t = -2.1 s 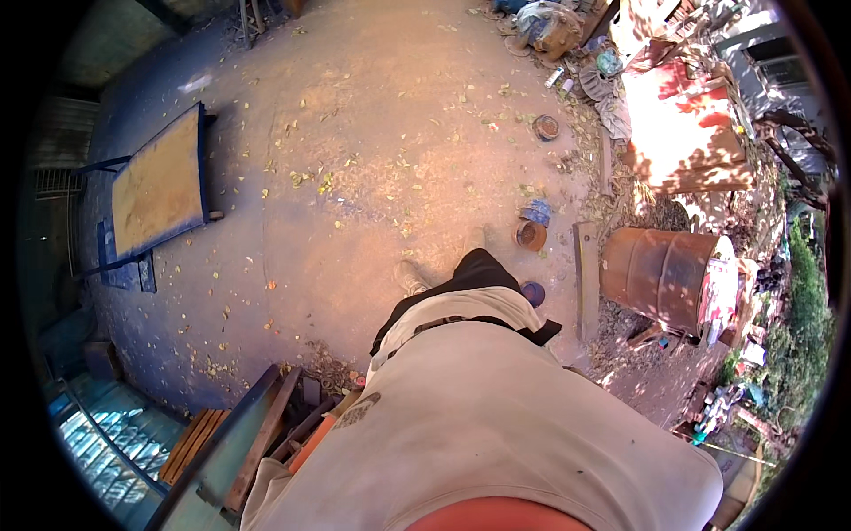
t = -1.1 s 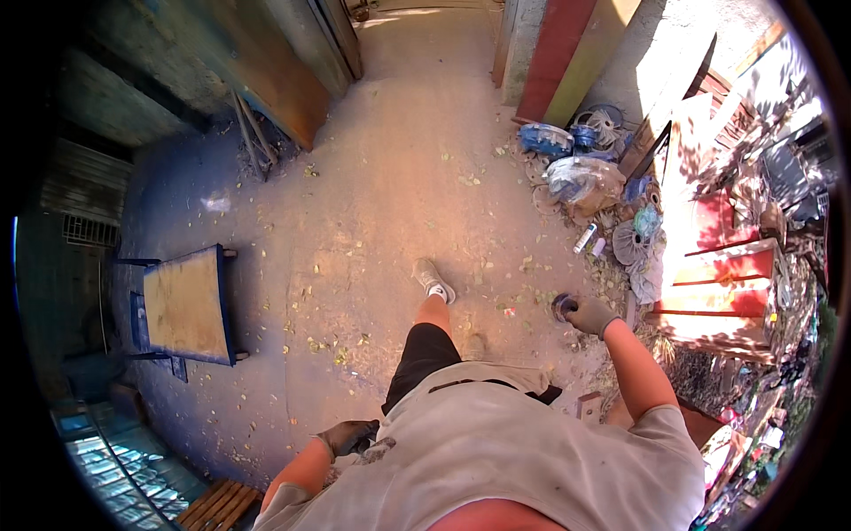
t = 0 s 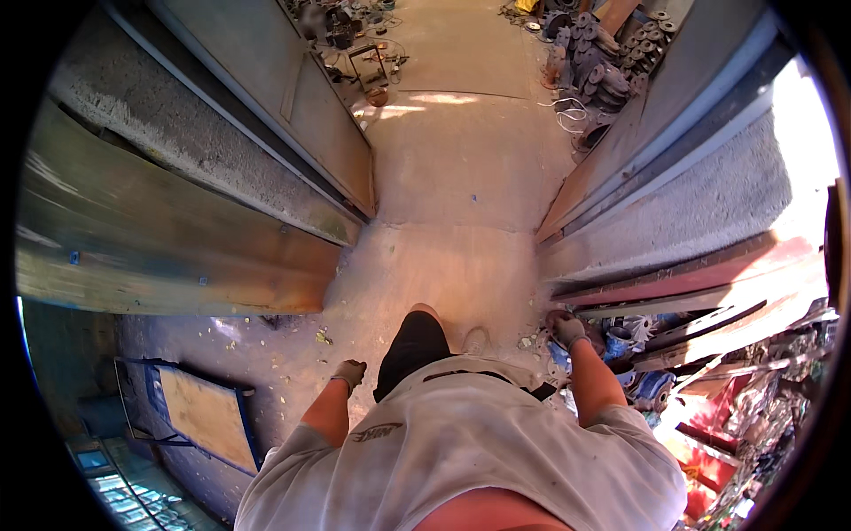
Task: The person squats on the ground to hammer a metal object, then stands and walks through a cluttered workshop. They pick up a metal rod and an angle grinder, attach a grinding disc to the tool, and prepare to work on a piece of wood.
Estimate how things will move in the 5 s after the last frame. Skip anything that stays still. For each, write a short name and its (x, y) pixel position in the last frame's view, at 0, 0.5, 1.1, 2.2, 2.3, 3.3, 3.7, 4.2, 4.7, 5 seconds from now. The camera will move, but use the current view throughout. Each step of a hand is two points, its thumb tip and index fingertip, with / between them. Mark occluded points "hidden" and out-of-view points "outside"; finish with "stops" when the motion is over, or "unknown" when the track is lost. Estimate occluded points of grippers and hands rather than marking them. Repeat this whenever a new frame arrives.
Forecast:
flat metal bar: hidden hidden hidden (360, 73) (360, 73) (360, 73) (364, 72) (365, 68) (369, 40) (372, 27)
left hand: (348, 378)/(348, 387) (343, 235)/(344, 247) (368, 121)/(365, 132) (387, 17)/(389, 22) (391, 18)/(392, 23) (373, 35)/(371, 40) (372, 36)/(371, 41) (373, 39)/(372, 45) (362, 50)/(368, 47) (375, 46)/(379, 40)
right hand: (529, 326)/(527, 329) (506, 241)/(505, 243) (503, 133)/(504, 139) (447, 30)/(447, 32) (411, 12)/(411, 13) (365, 74)/(360, 78) (366, 72)/(365, 73) (371, 66)/(372, 68) (382, 40)/(381, 43) (393, 29)/(394, 31)

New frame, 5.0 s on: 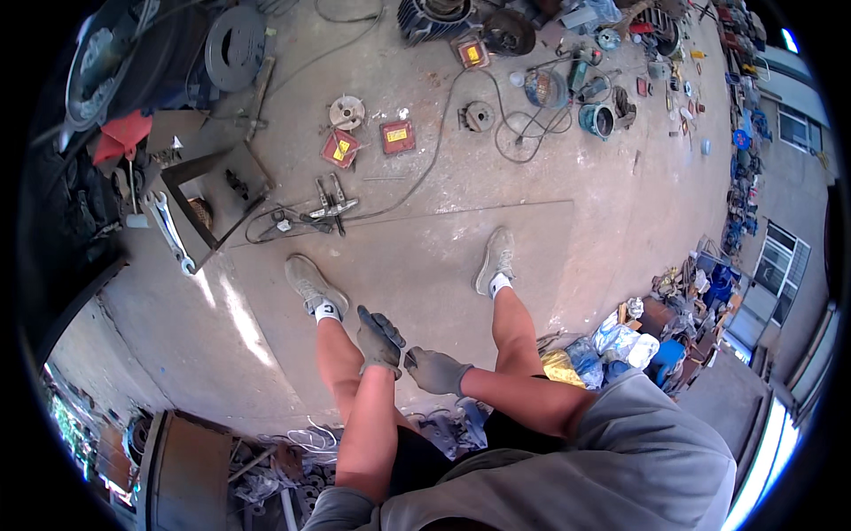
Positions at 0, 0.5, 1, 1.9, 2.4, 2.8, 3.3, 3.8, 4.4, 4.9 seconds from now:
flat metal bar: (438, 303) (556, 306) (707, 360) (755, 365) (618, 278) (507, 253) (599, 146) hidden hidden (721, 214)
left hand: (356, 304)/(374, 322) (324, 330)/(332, 343) (322, 358)/(316, 367) (744, 350)/(731, 336) (595, 287)/(582, 269) (491, 277)/(475, 269) (581, 176)/(565, 167) (654, 174)/(642, 163) (711, 187)/(706, 176) (720, 220)/(713, 220)
right hand: (412, 368)/(414, 360) (554, 314)/(539, 322) (689, 351)/(681, 343) (721, 380)/(733, 357) (683, 351)/(678, 340) (681, 331)/(672, 326) (653, 357)/(646, 357) (648, 350)/(641, 352) (705, 266)/(700, 266) (697, 209)/(697, 198)

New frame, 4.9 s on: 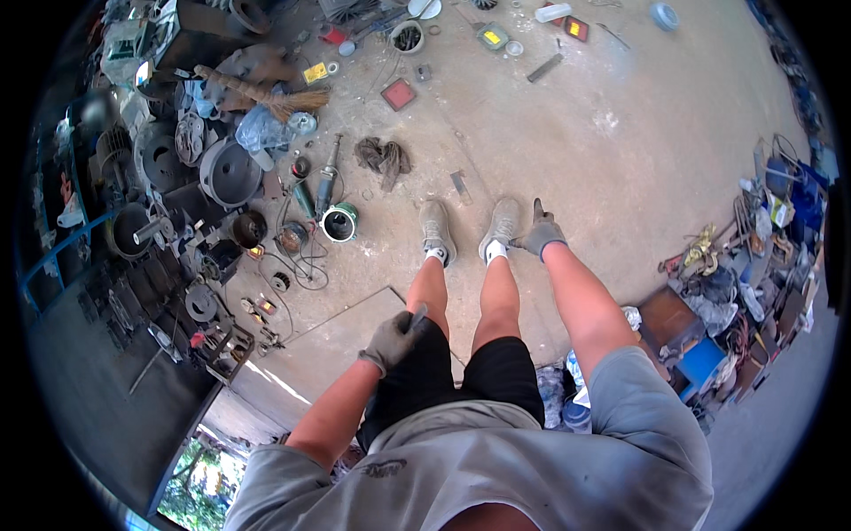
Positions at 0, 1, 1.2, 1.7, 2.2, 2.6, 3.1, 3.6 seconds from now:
flat metal bar: (418, 317) (400, 362) (414, 355) (430, 274) (464, 260) (356, 244) (452, 133) (500, 48)
small flat metal piece: (459, 183) (455, 186) (454, 187) (434, 255) hidden hidden hidden hidden
left hand: (422, 325)/(418, 323) (404, 358)/(400, 359) (421, 357)/(412, 352) (435, 280)/(417, 278) (479, 277)/(448, 269) (386, 259)/(354, 258) (478, 147)/(437, 138) (525, 51)/(464, 34)
right hand: (518, 241)/(540, 203) (465, 182)/(473, 174) (452, 193)/(452, 186) (430, 246)/(429, 262) (543, 253)/(532, 253) (655, 314)/(649, 314) (672, 208)/(664, 208) (713, 226)/(711, 227)

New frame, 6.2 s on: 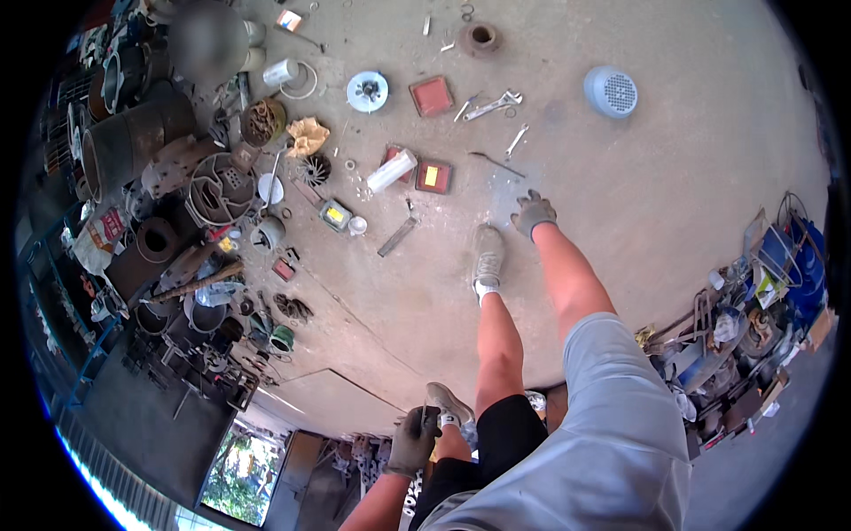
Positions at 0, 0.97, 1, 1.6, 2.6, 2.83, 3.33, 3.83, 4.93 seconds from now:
flat metal bar: (424, 414) (404, 405) (397, 406) outside outside outside outside outside hidden
thin brush with wire loop handle: (497, 163) (445, 247) (436, 263) outside outside outside outside outside (578, 348)
left hand: (436, 415)/(435, 412) (415, 408)/(424, 404) (410, 411)/(418, 407) outside outside outside outside outside (371, 455)/(376, 455)
right hand: (513, 216)/(521, 198) (455, 275)/(452, 253) (448, 293)/(444, 270) outside outside outside outside outside (585, 376)/(582, 363)

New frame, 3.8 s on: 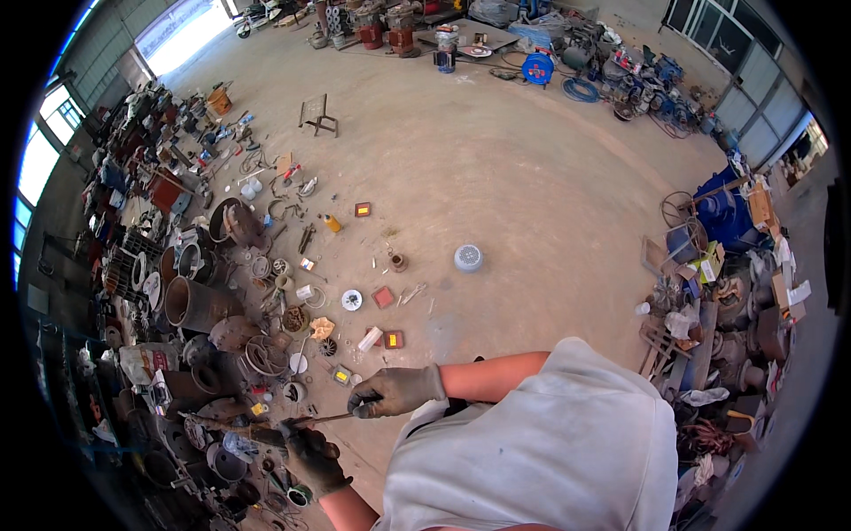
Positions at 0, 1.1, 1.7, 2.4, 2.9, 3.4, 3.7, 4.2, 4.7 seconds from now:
flat metal bar: (267, 435) hidden (382, 487) (444, 500) (469, 493) (443, 492) (426, 493) (397, 529) (331, 495)
thin brush with wire loop handle: (327, 418) (462, 345) (483, 326) (435, 315) (401, 307) (391, 325) (385, 337) (374, 358) (511, 378)
left hand: (284, 427)/(296, 426) (373, 511)/(382, 524) (375, 483)/(396, 486) (434, 498)/(454, 495) (461, 494)/(480, 485) (439, 491)/(447, 485) (441, 486)/(432, 486) (391, 526)/(392, 521) (338, 497)/(337, 491)
right hand: (365, 414)/(355, 406) (477, 357)/(477, 358) (492, 343)/(500, 340) (473, 315)/(469, 311) (411, 304)/(414, 307) (441, 304)/(433, 301) (442, 309)/(437, 304) (390, 361)/(390, 360) (525, 390)/(527, 399)

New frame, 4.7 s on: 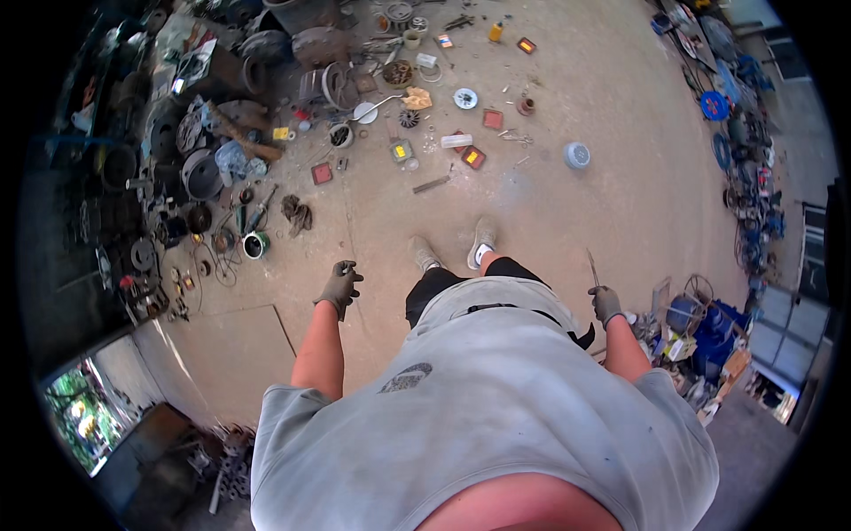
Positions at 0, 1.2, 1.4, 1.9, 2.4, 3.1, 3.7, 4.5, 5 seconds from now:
flat metal bar: (347, 267) hidden hidden (760, 119) (746, 60) (709, 21) hidden hidden hidden
thin brush with wire loop handle: (593, 271) (742, 168) (756, 153) (761, 99) (744, 44) outside (699, 2) outside outside
left hand: (357, 272)/(355, 265) (745, 186)/(743, 185) (760, 167)/(756, 171) (763, 98)/(761, 103) (745, 44)/(745, 47) outside (699, 5)/(700, 9) outside outside
right hand: (596, 288)/(588, 297) (739, 190)/(736, 183) (750, 176)/(748, 171) (759, 117)/(753, 115) (744, 61)/(740, 61) (712, 26)/(711, 28) (689, 17)/(689, 20) (695, 18)/(695, 22) outside

